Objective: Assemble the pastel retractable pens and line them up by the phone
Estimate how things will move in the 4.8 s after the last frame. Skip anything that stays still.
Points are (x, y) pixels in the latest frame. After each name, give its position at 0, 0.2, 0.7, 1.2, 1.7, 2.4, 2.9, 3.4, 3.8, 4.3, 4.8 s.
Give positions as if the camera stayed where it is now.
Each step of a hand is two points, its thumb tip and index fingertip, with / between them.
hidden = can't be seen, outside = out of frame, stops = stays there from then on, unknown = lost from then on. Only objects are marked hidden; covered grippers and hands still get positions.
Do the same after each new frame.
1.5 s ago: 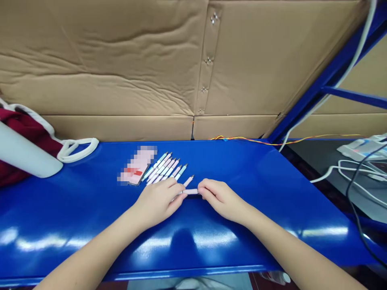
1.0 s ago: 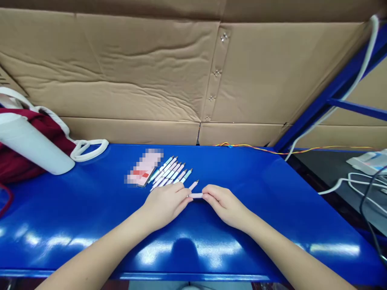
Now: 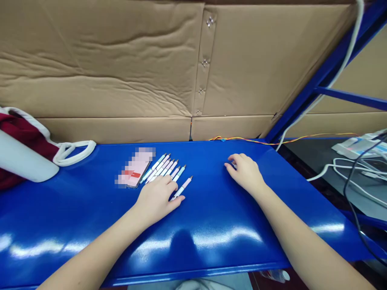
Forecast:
pink retractable pen: (180, 191) (182, 194) (182, 190) (182, 193) (178, 191) (178, 191) (176, 192) (178, 200) (186, 201) (185, 199) (183, 192)
small metal pen tip: hidden hidden hidden hidden hidden hidden (200, 188) (202, 187) (195, 199) (194, 202) (204, 197)
left hand: (182, 196)/(175, 193) (179, 195)/(177, 196) (183, 194)/(181, 191) (182, 195)/(181, 196) (181, 194)/(181, 193) (180, 195)/(180, 194) (179, 194)/(180, 192) (184, 200)/(177, 199) (191, 202)/(190, 199) (190, 202)/(189, 204) (189, 206)/(186, 204)
right hand: (226, 164)/(227, 161) (203, 181)/(197, 176) (197, 187)/(197, 195) (195, 195)/(195, 194) (195, 190)/(194, 191) (195, 190)/(197, 196) (199, 189)/(197, 188) (202, 187)/(202, 187) (195, 199)/(195, 200) (195, 203)/(194, 203) (203, 203)/(198, 196)

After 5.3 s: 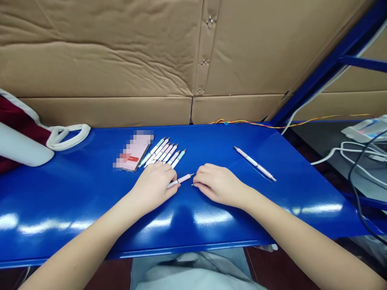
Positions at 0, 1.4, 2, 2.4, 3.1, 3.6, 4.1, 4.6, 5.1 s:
pink retractable pen: (177, 182) (177, 176) (176, 176) (177, 177) (179, 177) (180, 177) (180, 177) (218, 176) (234, 173)
tiny pen spring: (193, 185) (199, 174) hidden hidden hidden hidden hidden hidden hidden
left hand: (179, 183)/(174, 183) (179, 179)/(177, 178) (178, 178)/(176, 177) (179, 180)/(178, 179) (181, 179)/(180, 179) (180, 180)/(180, 177) (181, 180)/(181, 179) (189, 187)/(186, 182) (174, 173)/(169, 174)
right hand: (197, 183)/(197, 185) (204, 175)/(200, 178) (209, 181)/(206, 180) (203, 176)/(202, 177) (198, 176)/(197, 173) (200, 172)/(201, 181) (198, 174)/(198, 178) (221, 146)/(226, 152) (229, 149)/(232, 150)

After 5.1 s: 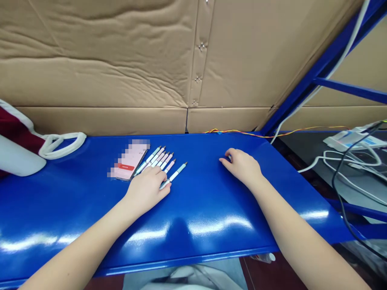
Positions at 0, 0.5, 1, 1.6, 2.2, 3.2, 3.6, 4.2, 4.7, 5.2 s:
pink retractable pen: (226, 182) (241, 179) stops
mint green retractable pen: (170, 180) (176, 183) (175, 181) (177, 190) (174, 187) (174, 188) (171, 187) (171, 191) (180, 189) (171, 194)
small metal pen tip: hidden hidden hidden hidden (191, 186) (194, 185) (195, 184) (198, 181) (192, 186) (194, 188)
left hand: (169, 182)/(165, 183) (172, 185)/(169, 186) (173, 184)/(172, 180) (180, 191)/(176, 192) (176, 190)/(177, 188) (176, 190)/(178, 190) (174, 189)/(178, 183) (174, 191)/(173, 188) (183, 192)/(181, 192) (179, 195)/(172, 189)
right hand: (222, 158)/(226, 159) (202, 173)/(196, 170) (197, 178)/(198, 182) (192, 189)/(191, 192) (190, 188)/(192, 187) (189, 185)/(190, 191) (195, 186)/(194, 187) (198, 182)/(197, 182) (192, 186)/(192, 189) (194, 195)/(191, 191)

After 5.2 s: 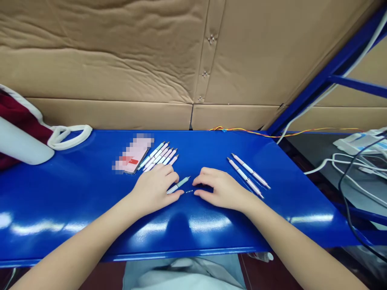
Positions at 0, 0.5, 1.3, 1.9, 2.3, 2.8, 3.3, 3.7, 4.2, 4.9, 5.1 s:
mint green retractable pen: (174, 188) (170, 175) (175, 179) (174, 178) (173, 178) (174, 180) stops
small metal pen tip: (197, 184) (200, 187) (200, 187) (201, 181) (202, 178) (194, 177) (195, 177) (194, 179) (196, 176) hidden hidden
tiny pen spring: (189, 192) (201, 171) (195, 176) hidden hidden hidden hidden hidden hidden hidden hidden
left hand: (181, 190)/(175, 184) (172, 177)/(170, 177) (175, 181)/(174, 181) (175, 181)/(174, 180) (174, 180)/(173, 179) (175, 181)/(175, 181) (177, 182)/(179, 178) (178, 183)/(182, 180) stops
right hand: (196, 191)/(193, 187) (206, 172)/(203, 175) (201, 177)/(197, 179) (196, 191)/(197, 185) (203, 181)/(202, 183) (195, 176)/(196, 174) (195, 171)/(195, 174) (194, 178)/(194, 180) (195, 180)/(195, 177) (196, 179)/(194, 178) (198, 179)/(195, 177)

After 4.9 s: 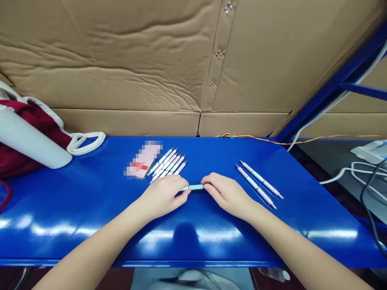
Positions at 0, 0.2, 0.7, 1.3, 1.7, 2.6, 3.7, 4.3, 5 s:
mint green retractable pen: (186, 188) (185, 186) (188, 187) (188, 186) (226, 196) (257, 188) stops
pink retractable pen: (177, 172) (177, 172) (177, 172) (177, 172) (174, 175) (190, 184) (187, 189) stops
pink retractable pen: (174, 169) (174, 169) (174, 169) (174, 169) (174, 169) (187, 172) (184, 174) stops
left hand: (187, 190)/(188, 189) (187, 189)/(188, 188) (187, 190)/(189, 190) (187, 188)/(188, 189) (180, 179)/(175, 181) (186, 187)/(186, 182) (187, 191)/(187, 191) stops
right hand: (205, 186)/(202, 185) (207, 186)/(204, 184) (204, 184)/(204, 190) (203, 183)/(205, 191) (227, 169)/(230, 175) (206, 182)/(204, 184) (204, 185)/(205, 194) (202, 190)/(203, 189) (205, 188)/(203, 190)

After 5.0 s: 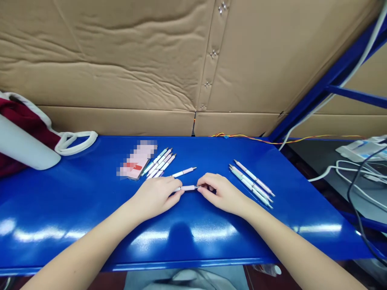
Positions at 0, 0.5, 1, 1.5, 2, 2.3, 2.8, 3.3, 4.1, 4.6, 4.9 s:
pink retractable pen: (180, 188) (180, 189) (176, 188) (186, 184) (175, 190) (175, 189) (176, 183) (177, 186) (176, 183) (177, 186) (178, 187)
small metal pen tip: (198, 188) (204, 184) (203, 184) hidden hidden hidden (205, 193) hidden hidden (200, 184) (198, 185)
tiny pen spring: hidden hidden hidden hidden (191, 196) (194, 193) (199, 181) (196, 185) hidden hidden hidden
left hand: (180, 191)/(180, 191) (181, 191)/(181, 190) (179, 189)/(173, 189) (190, 194)/(189, 194) (183, 194)/(177, 189) (176, 190)/(173, 190) (177, 186)/(176, 183) (179, 188)/(178, 186) (178, 186)/(177, 184) (179, 188)/(178, 186) (179, 189)/(179, 188)
right hand: (199, 188)/(197, 190) (204, 186)/(200, 187) (203, 186)/(203, 186) (192, 193)/(193, 196) (196, 197)/(192, 190) (198, 191)/(197, 193) (204, 182)/(203, 185) (202, 185)/(199, 188) (207, 190)/(204, 192) (203, 184)/(200, 186) (200, 185)/(198, 187)

